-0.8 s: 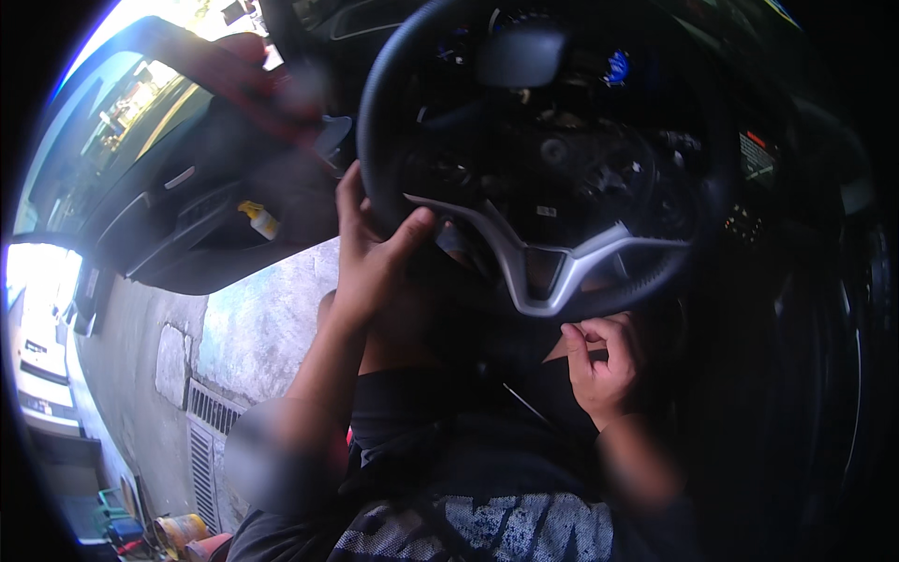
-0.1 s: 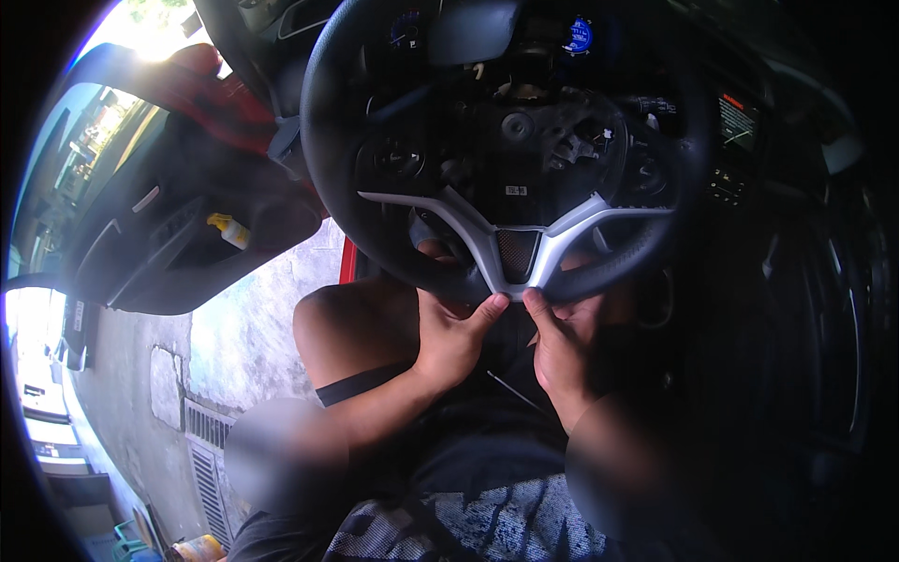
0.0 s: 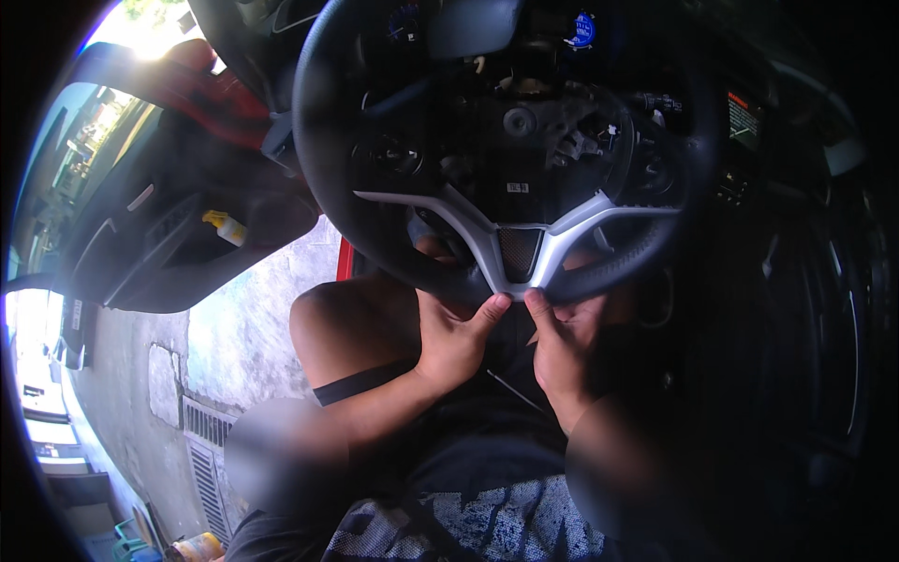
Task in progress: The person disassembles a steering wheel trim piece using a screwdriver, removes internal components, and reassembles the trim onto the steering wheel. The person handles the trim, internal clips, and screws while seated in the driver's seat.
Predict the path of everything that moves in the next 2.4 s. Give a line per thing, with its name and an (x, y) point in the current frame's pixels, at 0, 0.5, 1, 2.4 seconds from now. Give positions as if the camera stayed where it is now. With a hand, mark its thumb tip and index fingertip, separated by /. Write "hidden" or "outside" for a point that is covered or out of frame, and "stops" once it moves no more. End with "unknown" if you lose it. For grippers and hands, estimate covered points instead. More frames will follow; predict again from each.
left hand: (503, 296)/(462, 255) (498, 289)/(452, 250) (492, 280)/(463, 252) (389, 216)/(406, 193)
right hand: (531, 292)/(581, 254) (526, 284)/(572, 255) (543, 276)/(597, 242) (546, 287)/(560, 251)

